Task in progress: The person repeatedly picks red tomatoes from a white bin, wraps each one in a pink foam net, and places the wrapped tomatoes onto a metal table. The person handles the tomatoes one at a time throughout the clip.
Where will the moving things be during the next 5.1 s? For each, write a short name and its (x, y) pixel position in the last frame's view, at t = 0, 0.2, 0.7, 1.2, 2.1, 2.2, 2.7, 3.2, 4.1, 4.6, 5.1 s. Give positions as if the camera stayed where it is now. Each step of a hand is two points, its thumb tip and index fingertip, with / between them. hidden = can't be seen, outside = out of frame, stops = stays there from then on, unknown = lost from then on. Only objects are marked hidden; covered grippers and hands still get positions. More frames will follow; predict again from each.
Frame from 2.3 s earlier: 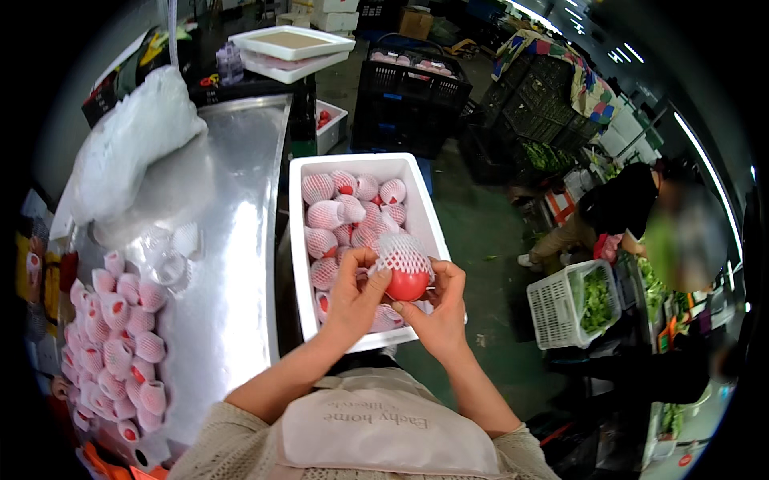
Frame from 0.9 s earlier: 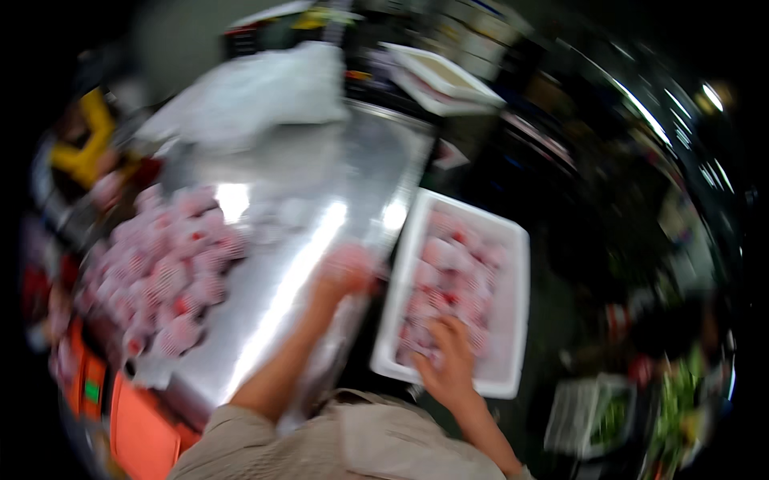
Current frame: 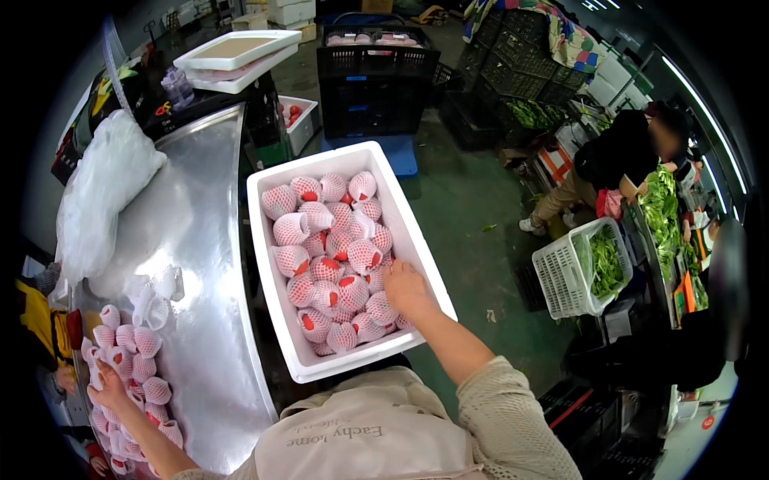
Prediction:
red tomato in pink foam net: (101, 370) (102, 376) (107, 393) (107, 393) (107, 393) (107, 393) (107, 393) (107, 393) hidden hidden hidden
red tomato in pink foam net: (384, 278) (376, 280) (352, 311) (369, 330) (377, 341) (372, 336) (313, 306) (348, 304) (112, 377) hidden hidden
red tomato in pink foam net: (291, 259) (291, 259) (291, 259) (291, 259) (291, 259) (291, 259) (291, 259) (291, 259) (291, 259) (291, 259) (285, 239)
left hand: (86, 384)/(91, 368) (100, 353)/(107, 341) (341, 308)/(350, 276) (353, 339)/(352, 297) (348, 319)/(370, 305) (381, 341)/(364, 310) (313, 311)/(320, 281) (345, 322)/(335, 326) (107, 374)/(110, 361) (191, 279)/(180, 264) (297, 242)/(287, 217)
right hand: (390, 284)/(389, 272) (388, 286)/(385, 271) (371, 342)/(358, 280) (411, 313)/(399, 303) (416, 307)/(409, 306) (398, 317)/(401, 309) (363, 332)/(369, 290) (362, 306)/(379, 261) (331, 340)/(321, 322) (395, 315)/(398, 309) (386, 316)/(389, 314)

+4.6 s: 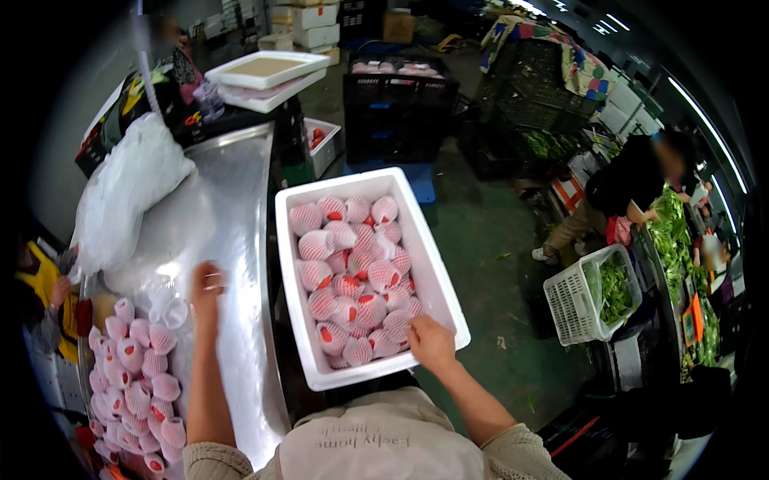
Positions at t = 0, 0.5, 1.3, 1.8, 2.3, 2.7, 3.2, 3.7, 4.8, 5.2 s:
red tomato in pink foam net: (315, 275) (309, 253) (346, 316) hidden hidden hidden (349, 326) (366, 323) (398, 325) (362, 321)
left hand: (216, 281)/(206, 266) (321, 257)/(313, 232) (360, 330)/(338, 288) (329, 345)/(325, 329) (354, 345)/(345, 333) (370, 343)/(367, 334) (353, 351)/(340, 329) (351, 352)/(346, 342) (387, 361)/(373, 314) (321, 334)/(320, 327)
right hand: (411, 330)/(413, 324) (402, 330)/(405, 327) (353, 358)/(349, 310) (347, 328)/(341, 311) (341, 334)/(336, 313) (346, 334)/(342, 312) (357, 336)/(355, 310) (374, 346)/(380, 297) (407, 324)/(399, 283) (402, 318)/(373, 319)

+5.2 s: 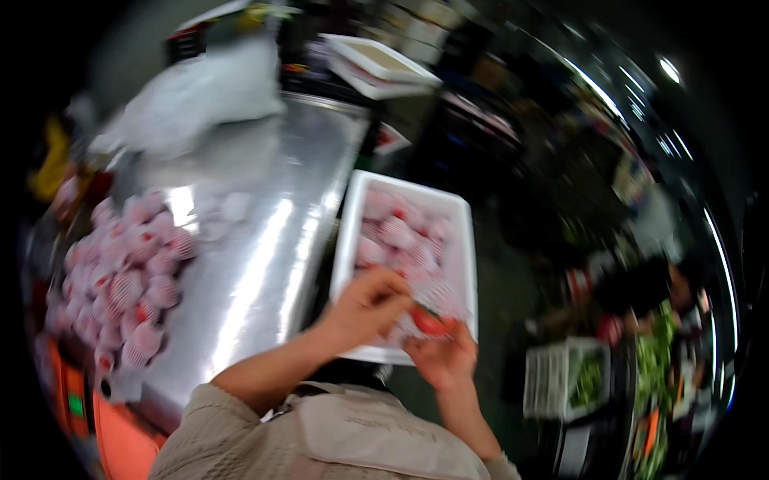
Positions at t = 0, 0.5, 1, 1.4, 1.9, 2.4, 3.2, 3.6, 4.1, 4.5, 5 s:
red tomato in pink foam net: (435, 310) (484, 331) (474, 329) (474, 353) (444, 355) (168, 230) hidden hidden hidden hidden hidden
red tomato in pink foam net: (396, 233) (396, 233) (396, 233) (396, 233) (396, 233) (396, 233) (396, 233) (400, 242) (425, 267) (426, 284) (420, 296)
left hand: (408, 303)/(407, 298) (466, 360)/(471, 354) (466, 358)/(467, 302) (445, 365)/(480, 334) (428, 372)/(449, 331) (161, 230)/(166, 224) (392, 261)/(397, 237) (395, 252)/(406, 230) (417, 258)/(422, 262) (422, 317)/(410, 266) (413, 328)/(410, 268)
right hand: (462, 321)/(439, 312) (490, 345)/(476, 315) (470, 367)/(499, 331) (484, 361)/(498, 337) (482, 356)/(482, 343) (454, 343)/(454, 331) (436, 346)/(440, 342) (433, 345)/(436, 342) (439, 326)/(460, 302) (440, 301)/(445, 279) (448, 298)/(447, 295)

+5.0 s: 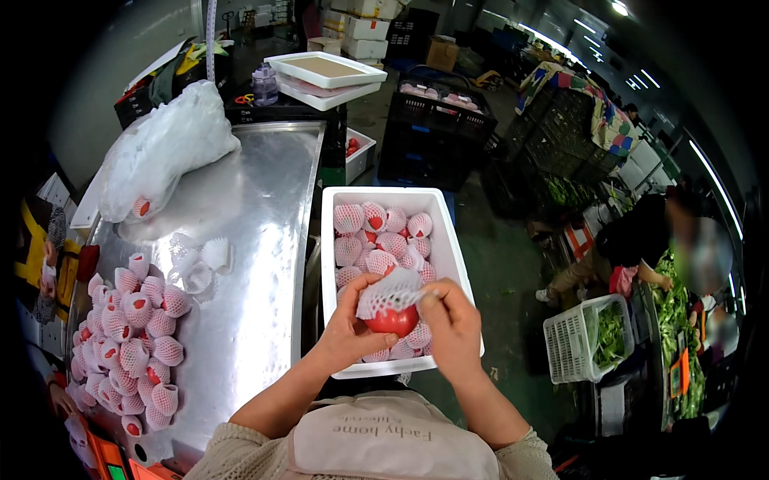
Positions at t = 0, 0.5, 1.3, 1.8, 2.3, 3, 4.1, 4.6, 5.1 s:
red tomato in pink foam net: (390, 306) (371, 290) (410, 311) (416, 324) (387, 330) (109, 325) hidden hidden hidden
red tomato in pink foam net: (348, 218) (348, 218) (348, 218) (348, 218) (348, 218) (348, 218) (341, 222) (424, 265) (467, 306)
left hand: (393, 339)/(378, 277) (370, 316)/(352, 268) (378, 348)/(379, 336) (396, 362)/(404, 342) (399, 361)/(375, 291) (95, 328)/(101, 316) (342, 233)/(346, 205) (420, 259)/(424, 256) (451, 340)/(450, 283)
right hand: (418, 303)/(418, 299) (384, 317)/(390, 281) (409, 339)/(428, 320) (410, 351)/(429, 346) (402, 349)/(430, 303) unknown

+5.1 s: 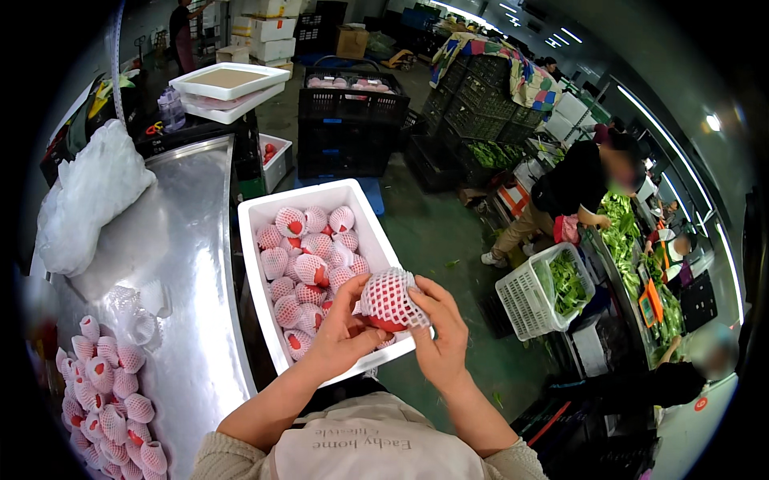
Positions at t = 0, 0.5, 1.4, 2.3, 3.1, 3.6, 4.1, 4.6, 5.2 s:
red tomato in pink foam net: (390, 300) (397, 340) (381, 323) (386, 313) (392, 324) (397, 316) (383, 320) (354, 318) (199, 335)
left hand: (386, 336)/(371, 278) (377, 325)/(390, 308) (354, 304)/(375, 307) (385, 334)/(357, 311) (368, 335)/(356, 318) (374, 337)/(368, 323) (360, 338)/(358, 327) (359, 347)/(351, 335) (206, 343)/(185, 328)
right hand: (413, 323)/(417, 292) (429, 314)/(419, 314) (404, 314)/(410, 304) (392, 331)/(409, 303) (415, 326)/(402, 304) (405, 329)/(415, 299) (386, 333)/(401, 299) (368, 326)/(385, 288) (304, 373)/(289, 337)

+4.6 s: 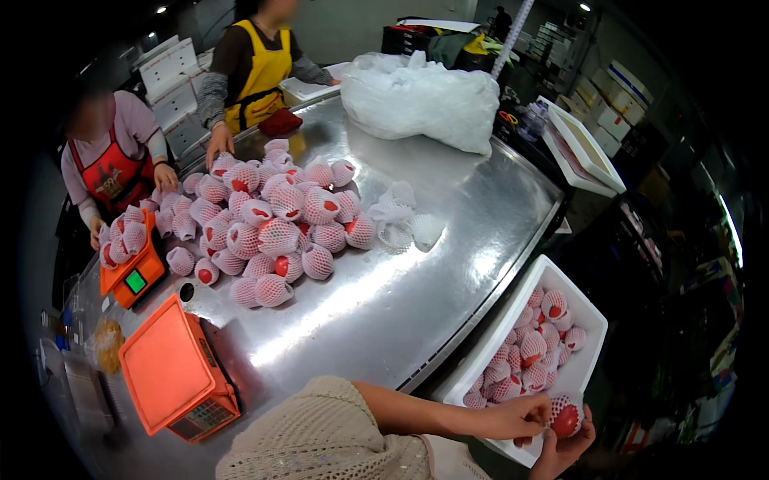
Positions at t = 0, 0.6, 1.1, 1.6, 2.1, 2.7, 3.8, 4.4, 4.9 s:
red tomato in pink foam net: (562, 416) (458, 303) (234, 183) hidden hidden hidden hidden hidden hidden
red tomato in pink foam net: (532, 347) (532, 347) (532, 347) (534, 347) (538, 369) (530, 408) (553, 421) (554, 432) (545, 435)
left hand: (541, 433)/(543, 421) (464, 317)/(446, 283) (227, 176)/(234, 173) (526, 356)/(542, 329) (548, 368)/(549, 356) (541, 391)/(550, 386) (547, 415)/(564, 401) (549, 423)/(556, 415) (551, 437)/(554, 435)
right hand: (550, 426)/(586, 418) (485, 407)/(506, 378) (519, 424)/(529, 415) (518, 430)/(519, 430) (516, 428)/(521, 428) (558, 426)/(554, 422) (554, 436)/(571, 424) (572, 447)/(564, 426) (527, 441)/(560, 430)

